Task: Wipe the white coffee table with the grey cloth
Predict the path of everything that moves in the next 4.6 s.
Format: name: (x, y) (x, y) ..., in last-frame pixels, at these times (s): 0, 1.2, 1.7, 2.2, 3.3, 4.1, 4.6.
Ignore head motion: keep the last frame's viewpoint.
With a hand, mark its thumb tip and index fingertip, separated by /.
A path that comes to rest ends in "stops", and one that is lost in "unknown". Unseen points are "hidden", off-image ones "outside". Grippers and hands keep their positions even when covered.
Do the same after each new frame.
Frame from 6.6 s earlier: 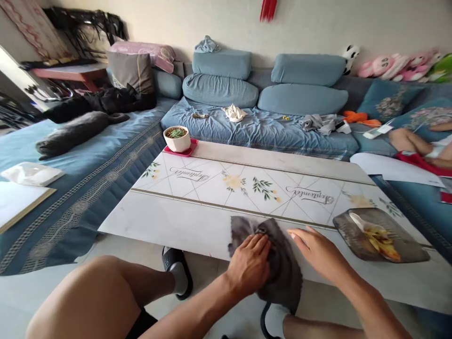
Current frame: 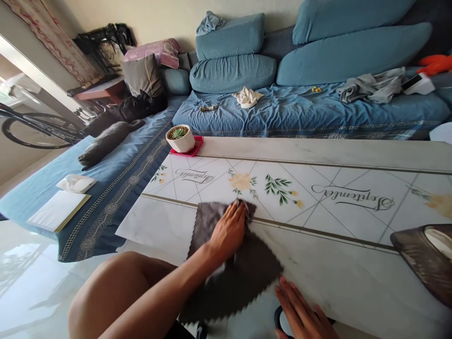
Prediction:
grey cloth: (227, 261) (246, 260) (239, 202) (169, 224) (205, 246) (178, 243) (254, 262)
left hand: (239, 226)/(247, 210) (273, 252)/(283, 232) (247, 184)/(250, 174) (175, 202)/(176, 190) (217, 279)/(237, 280) (186, 258)/(202, 249) (287, 262)/(298, 241)

